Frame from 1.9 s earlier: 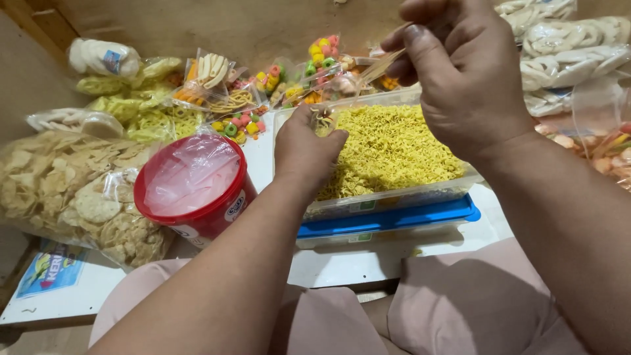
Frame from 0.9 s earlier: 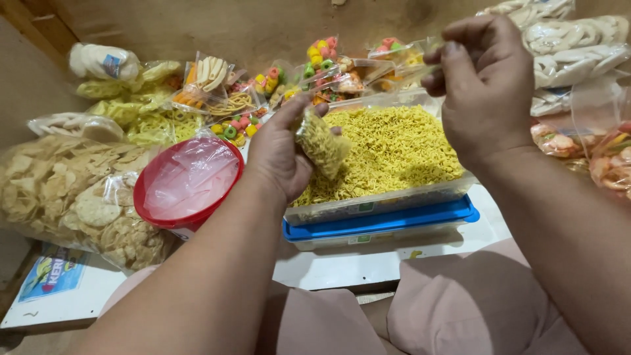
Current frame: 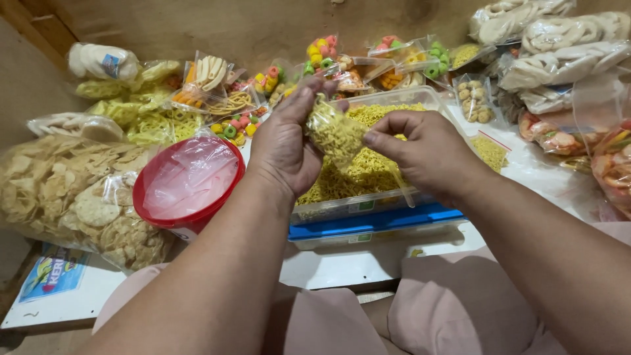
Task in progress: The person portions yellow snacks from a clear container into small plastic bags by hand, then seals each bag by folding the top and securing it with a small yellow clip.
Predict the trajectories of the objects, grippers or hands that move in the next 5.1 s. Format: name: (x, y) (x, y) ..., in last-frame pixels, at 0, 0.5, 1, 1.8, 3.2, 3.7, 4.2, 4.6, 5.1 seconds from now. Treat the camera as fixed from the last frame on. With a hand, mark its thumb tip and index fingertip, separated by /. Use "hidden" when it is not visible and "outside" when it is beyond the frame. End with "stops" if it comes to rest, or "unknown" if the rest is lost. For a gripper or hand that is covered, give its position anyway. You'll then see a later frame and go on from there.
small zip bag for yellow snacks: (335, 132) (356, 153) (358, 132) (364, 133) (358, 137) (360, 134) (360, 144) (353, 142) (370, 111)
left hand: (309, 90)/(318, 77) (347, 88)/(360, 86) (365, 107)/(358, 107) (339, 96)/(346, 99) (355, 98)/(354, 101) (374, 103)/(370, 102) (355, 102)/(363, 112) (330, 94)/(335, 108) (367, 110)/(356, 114)
right hand: (369, 137)/(361, 140) (367, 111)/(362, 110) (370, 112)/(373, 110) (384, 102)/(383, 108) (380, 102)/(378, 107) (373, 103)/(371, 111) (376, 108)/(370, 110) (349, 137)/(358, 153) (367, 125)/(384, 132)

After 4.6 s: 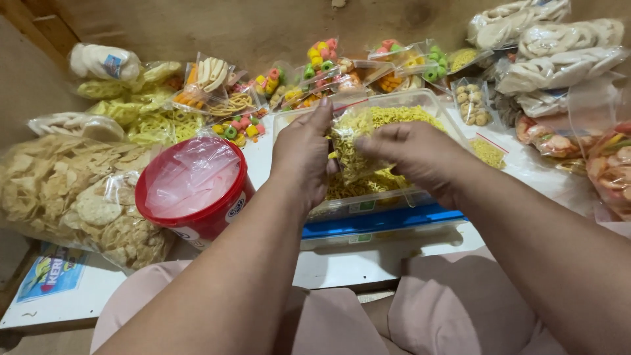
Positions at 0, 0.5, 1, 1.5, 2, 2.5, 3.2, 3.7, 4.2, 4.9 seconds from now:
small zip bag for yellow snacks: (355, 141) (372, 112) (494, 153) (502, 175) stops
small zip bag for yellow snacks: hidden hidden hidden hidden (280, 124) (351, 159) (342, 146) (338, 144) (347, 145) (321, 158)
clear plastic spoon: (406, 193) (406, 193) (406, 193) (406, 193) (390, 179) (391, 141) hidden hidden hidden (399, 127)
left hand: (331, 96)/(336, 110) (367, 112)/(356, 116) (292, 110)/(294, 108) (239, 187)/(216, 171) (251, 119)/(244, 116) (355, 139)/(345, 134) (343, 149)/(332, 140) (351, 160)/(343, 121) (352, 163)/(359, 125) (333, 166)/(320, 143)
right hand: (350, 138)/(359, 154) (367, 127)/(384, 133) (500, 111)/(534, 117) (416, 174)/(390, 174) (388, 187)/(379, 180) (365, 140)/(359, 138) (363, 148)/(352, 142) (367, 129)/(350, 124) (368, 146)/(341, 127) (414, 108)/(421, 103)

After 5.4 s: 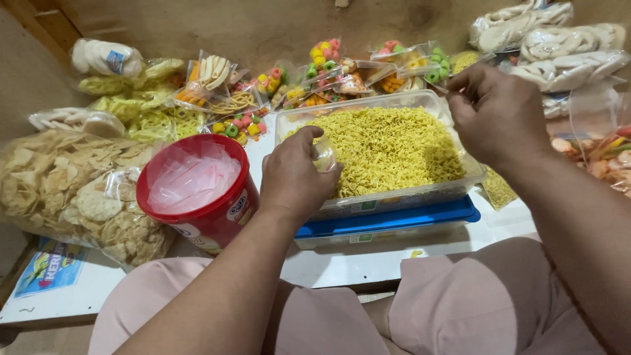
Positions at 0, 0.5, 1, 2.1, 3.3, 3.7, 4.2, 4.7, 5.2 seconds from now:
small zip bag for yellow snacks: (323, 156) (325, 156) (329, 153) (336, 128) (329, 145) (331, 143) (335, 126) (319, 135) (327, 143)
clear plastic spoon: (444, 94) (460, 126) (414, 149) (362, 118) (397, 143) (396, 127) (362, 112) (419, 125) (402, 149)
left hand: (341, 164)/(321, 133) (340, 165)/(321, 144) (338, 163)/(326, 139) (365, 145)/(338, 124) (335, 158)/(321, 136) (336, 160)/(317, 135) (360, 144)/(338, 125) (333, 151)/(310, 129) (334, 156)/(318, 137)
right hand: (451, 96)/(446, 94) (470, 96)/(464, 96) (443, 129)/(432, 130) (383, 98)/(376, 92) (433, 122)/(425, 127) (439, 107)/(426, 112) (376, 92)/(379, 85) (439, 102)/(434, 95) (431, 132)/(422, 134)

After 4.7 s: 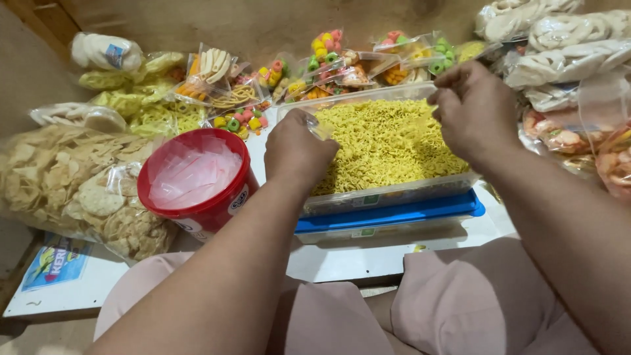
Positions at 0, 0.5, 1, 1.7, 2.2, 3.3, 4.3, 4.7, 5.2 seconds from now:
small zip bag for yellow snacks: (319, 129) (327, 137) (331, 136) (344, 118) (334, 115) (322, 137) (343, 119) (344, 109) (336, 146)
clear plastic spoon: (422, 118) (404, 143) (402, 122) (382, 53) (397, 67) (415, 128) (393, 90) (385, 81) (424, 62)
left hand: (333, 145)/(310, 123) (334, 151)/(319, 131) (337, 152)/(318, 127) (365, 136)/(329, 106) (346, 136)/(319, 102) (336, 105)/(316, 85) (354, 138)/(334, 103) (366, 123)/(342, 93) (339, 115)/(323, 88)
right hand: (442, 94)/(437, 86) (434, 126)/(425, 127) (443, 108)/(431, 110) (389, 70)/(394, 54) (423, 36)/(428, 25) (437, 97)/(432, 89) (431, 70)/(428, 60) (390, 54)/(389, 42) (446, 49)/(447, 41)

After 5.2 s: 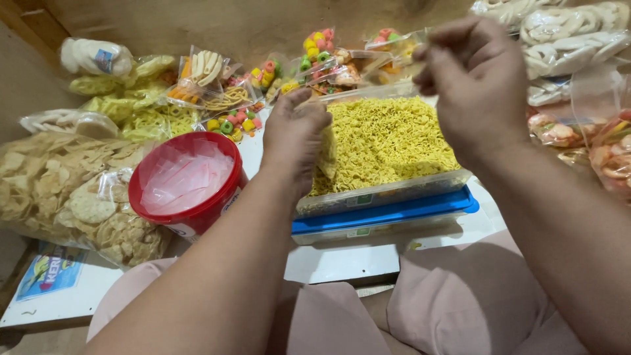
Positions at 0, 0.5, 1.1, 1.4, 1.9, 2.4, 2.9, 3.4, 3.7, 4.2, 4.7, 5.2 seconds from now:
small zip bag for yellow snacks: (326, 148) (347, 149) (365, 141) (369, 128) (361, 127) (363, 134) (361, 133) (359, 134) (360, 135) (356, 133) (354, 131) (354, 126)
clear plastic spoon: (404, 64) (400, 185) stops
left hand: (328, 117)/(311, 90) (330, 120)/(348, 87) (362, 108)/(358, 111) (368, 101)/(363, 102) (342, 96)/(340, 96) (365, 103)/(359, 101) (369, 102)/(367, 106) (374, 107)/(365, 109) (373, 105)/(365, 108) (343, 96)/(349, 102) (352, 123)/(344, 134) (363, 117)/(342, 129)
right hand: (432, 49)/(431, 41) (363, 115)/(355, 112) (368, 107)/(367, 109) (372, 98)/(369, 100) (385, 91)/(382, 91) (374, 105)/(374, 103) (372, 105)/(373, 103) (365, 109)/(365, 106) (365, 99)/(361, 103) (368, 99)/(366, 104) (358, 122)/(369, 126) (362, 132)/(377, 130)

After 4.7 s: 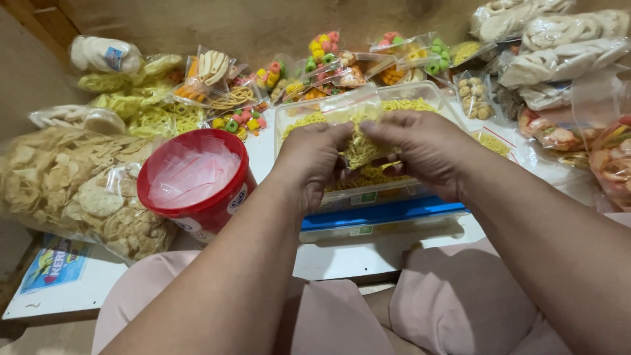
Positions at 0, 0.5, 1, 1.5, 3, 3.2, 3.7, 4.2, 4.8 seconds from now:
small zip bag for yellow snacks: (359, 130) (359, 125) (419, 99) (513, 180) (513, 180) (513, 180) (513, 180) (513, 180) hidden
empty clear zip bag with red strip: hidden hidden hidden hidden hidden hidden (210, 162) (190, 112) (348, 127)
clear plastic spoon: (408, 187) (408, 187) (408, 187) (408, 187) (397, 164) (395, 162) (401, 159) (390, 150) (400, 133)
left hand: (357, 123)/(348, 134) (368, 116)/(347, 128) (338, 116)/(326, 118) (308, 122)/(311, 120) (214, 179)/(203, 180) (204, 166)/(207, 161) (193, 148)/(183, 143) (139, 112)/(130, 102) (298, 97)/(292, 83)
right hand: (363, 122)/(373, 126) (367, 131)/(381, 130) (419, 104)/(437, 98) (514, 107)/(556, 96) (402, 152)/(385, 145) (402, 151)/(387, 142) (407, 150)/(392, 140) (414, 135)/(404, 133) (370, 107)/(383, 125)

